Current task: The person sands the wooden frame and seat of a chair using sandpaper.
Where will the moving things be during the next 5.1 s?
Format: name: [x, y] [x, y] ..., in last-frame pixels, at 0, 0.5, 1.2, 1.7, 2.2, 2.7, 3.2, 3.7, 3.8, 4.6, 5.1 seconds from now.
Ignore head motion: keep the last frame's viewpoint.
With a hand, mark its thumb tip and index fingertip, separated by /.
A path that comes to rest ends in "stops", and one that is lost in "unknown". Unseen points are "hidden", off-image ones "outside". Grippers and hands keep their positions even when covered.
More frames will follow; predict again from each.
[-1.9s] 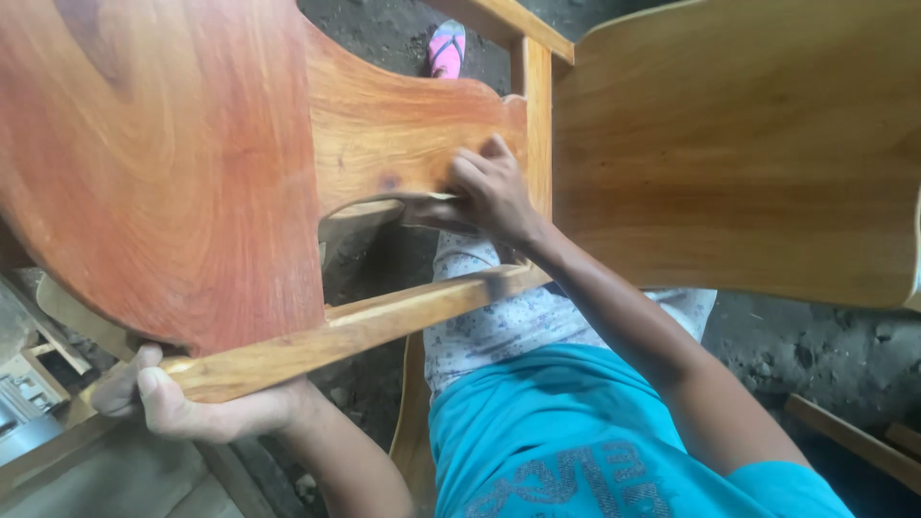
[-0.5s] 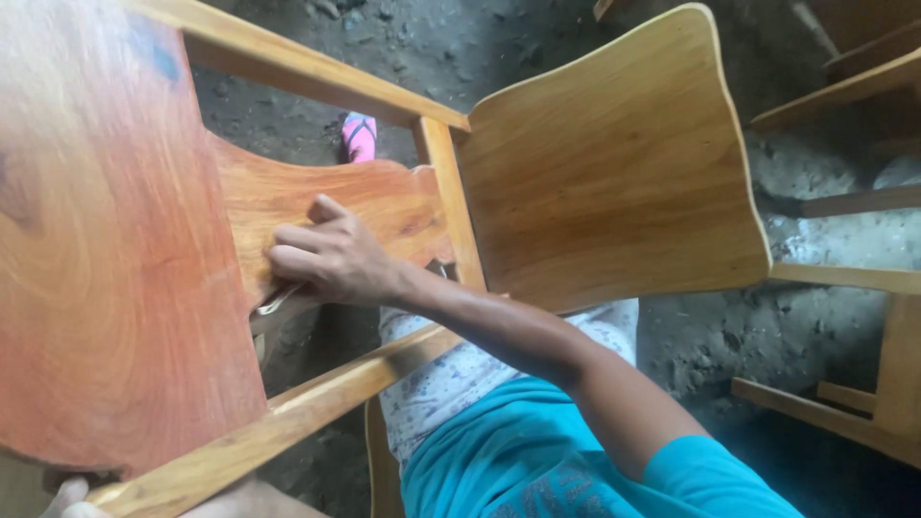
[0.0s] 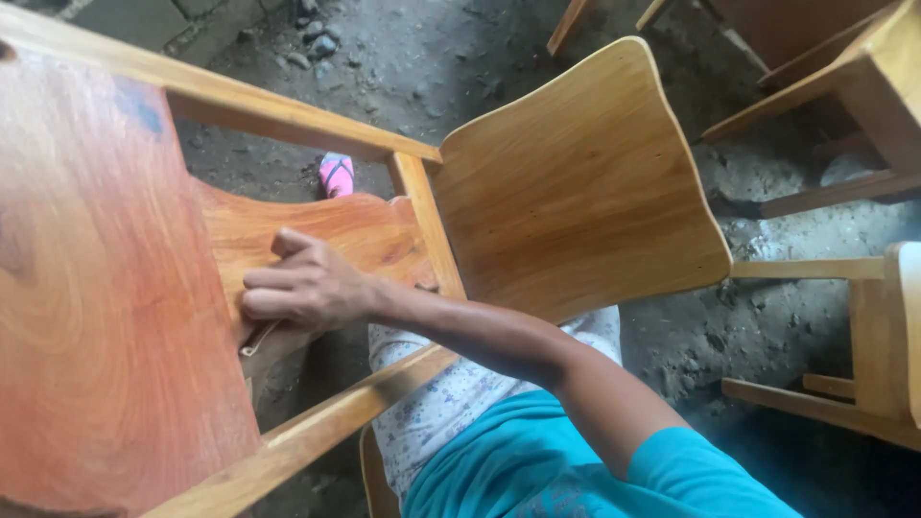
folded brown sandpaper: [260, 340] [273, 329] [301, 306] [257, 332] [285, 315] [318, 304] [240, 275] [281, 315] [320, 299] [262, 332] [321, 300]
wooden chair with reddish backrest: hidden hidden [386, 247] [390, 248] [389, 239] [389, 243] [401, 239] [407, 225] [405, 225] [398, 233] [398, 232]
right hand: [253, 336]/[271, 307] [262, 326]/[282, 299] [290, 327]/[315, 298] [256, 330]/[284, 308] [273, 319]/[314, 307] [308, 290]/[337, 298] [233, 272]/[292, 240] [269, 333]/[290, 294] [300, 307]/[319, 287] [245, 321]/[279, 300] [300, 314]/[346, 288]

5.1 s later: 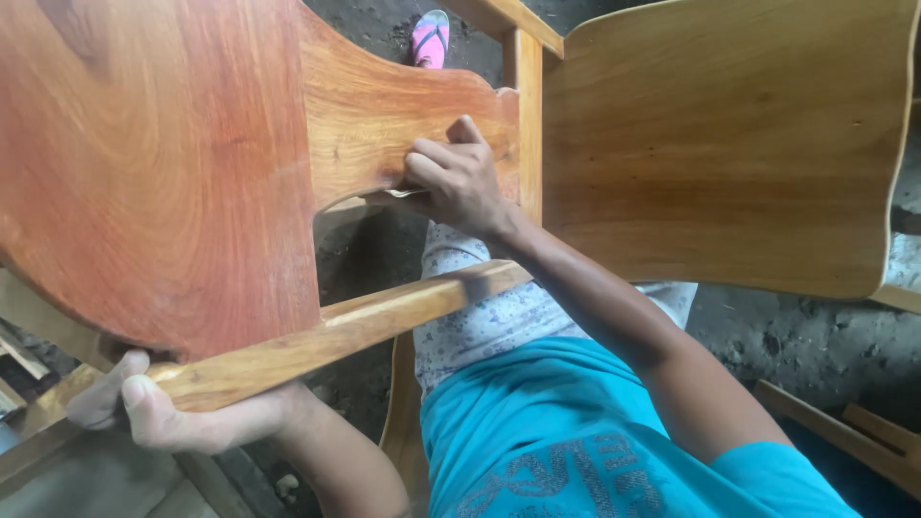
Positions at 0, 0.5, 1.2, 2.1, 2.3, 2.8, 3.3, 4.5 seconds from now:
folded brown sandpaper: [404, 194] [437, 194] [442, 193] [441, 197] [412, 191] [379, 196] [362, 206] [595, 252]
wooden chair with reddish backrest: [528, 144] [545, 147] [549, 138] [536, 145] [544, 145] [550, 142] [552, 149] [540, 149]
left hand: [124, 388]/[146, 372] [134, 382]/[150, 373] [143, 377]/[159, 368] [139, 378]/[154, 364] [143, 376]/[159, 369] [151, 373]/[167, 358] [148, 377]/[167, 370] [418, 193]/[409, 181]
right hand: [380, 203]/[434, 189] [412, 214]/[458, 186] [416, 206]/[465, 193] [409, 205]/[463, 196] [383, 199]/[443, 184] [370, 196]/[410, 181] [341, 217]/[383, 181] [586, 234]/[597, 242]

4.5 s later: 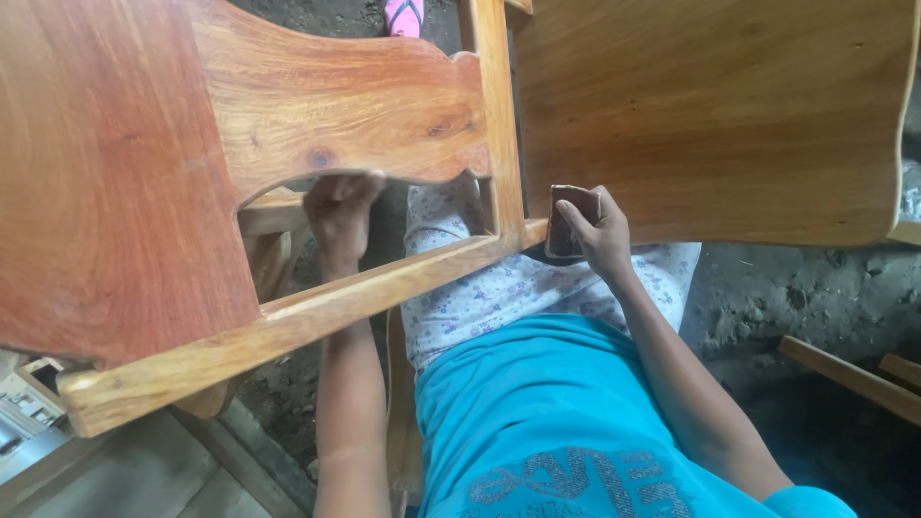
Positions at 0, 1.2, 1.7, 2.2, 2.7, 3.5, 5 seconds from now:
folded brown sandpaper: [570, 222] [560, 226] [482, 177] [484, 180] [483, 179] [506, 196] [564, 180]
left hand: [377, 180]/[364, 168] [479, 194]/[442, 152] [344, 197]/[336, 179] [75, 416]/[75, 329] [108, 326]/[123, 394] [69, 341]/[92, 335] [72, 339]/[86, 335]
right hand: [557, 203]/[571, 211] [548, 214]/[552, 203] [468, 187]/[488, 164] [478, 192]/[497, 170] [461, 187]/[501, 173] [484, 192]/[515, 183] [566, 167]/[573, 167]

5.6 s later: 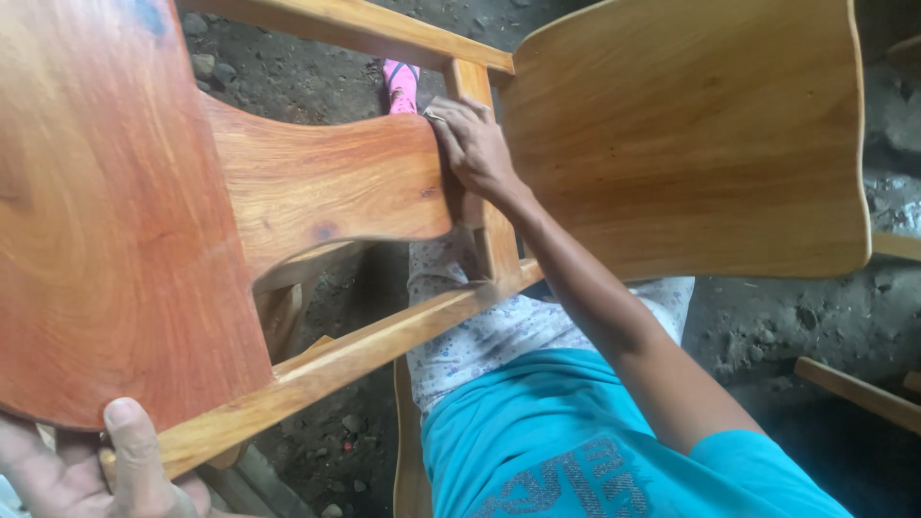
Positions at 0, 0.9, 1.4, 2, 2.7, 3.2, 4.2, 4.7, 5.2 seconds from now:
folded brown sandpaper: [442, 115] [451, 109] [444, 116] [456, 119] [435, 119] [442, 110] [440, 102] [439, 119] [438, 93]
wooden chair with reddish backrest: [489, 209] [481, 173] [487, 210] [493, 223] [481, 252] [488, 202] [482, 164] [488, 170] [490, 174]
left hand: [121, 397]/outside [136, 413]/[3, 364] [127, 416]/outside [147, 383]/outside [25, 114]/outside [58, 85]/outside [9, 68]/outside [24, 79]/[12, 39] unknown
right hand: [441, 123]/[433, 108] [449, 120]/[449, 102] [446, 154]/[456, 136] [466, 136]/[452, 120] [439, 121]/[427, 109] [433, 99]/[446, 124] [440, 99]/[453, 114] [443, 117]/[448, 137] [434, 96]/[444, 117]

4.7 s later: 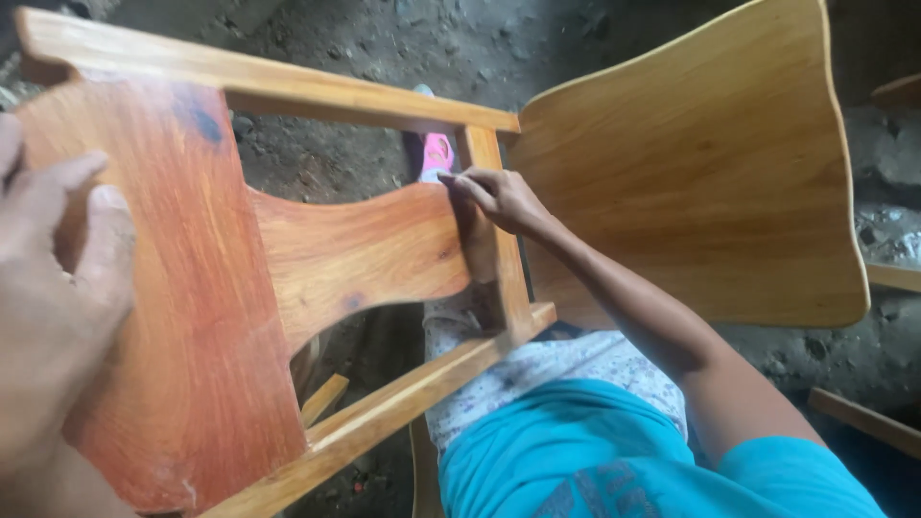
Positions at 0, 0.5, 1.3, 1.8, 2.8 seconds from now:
folded brown sandpaper: [450, 180] [449, 155] [464, 233] [474, 247] [503, 261]
right hand: [454, 178]/[459, 194] [445, 159]/[454, 175] [467, 271]/[467, 246] [506, 235]/[484, 230] [513, 257]/[506, 260]

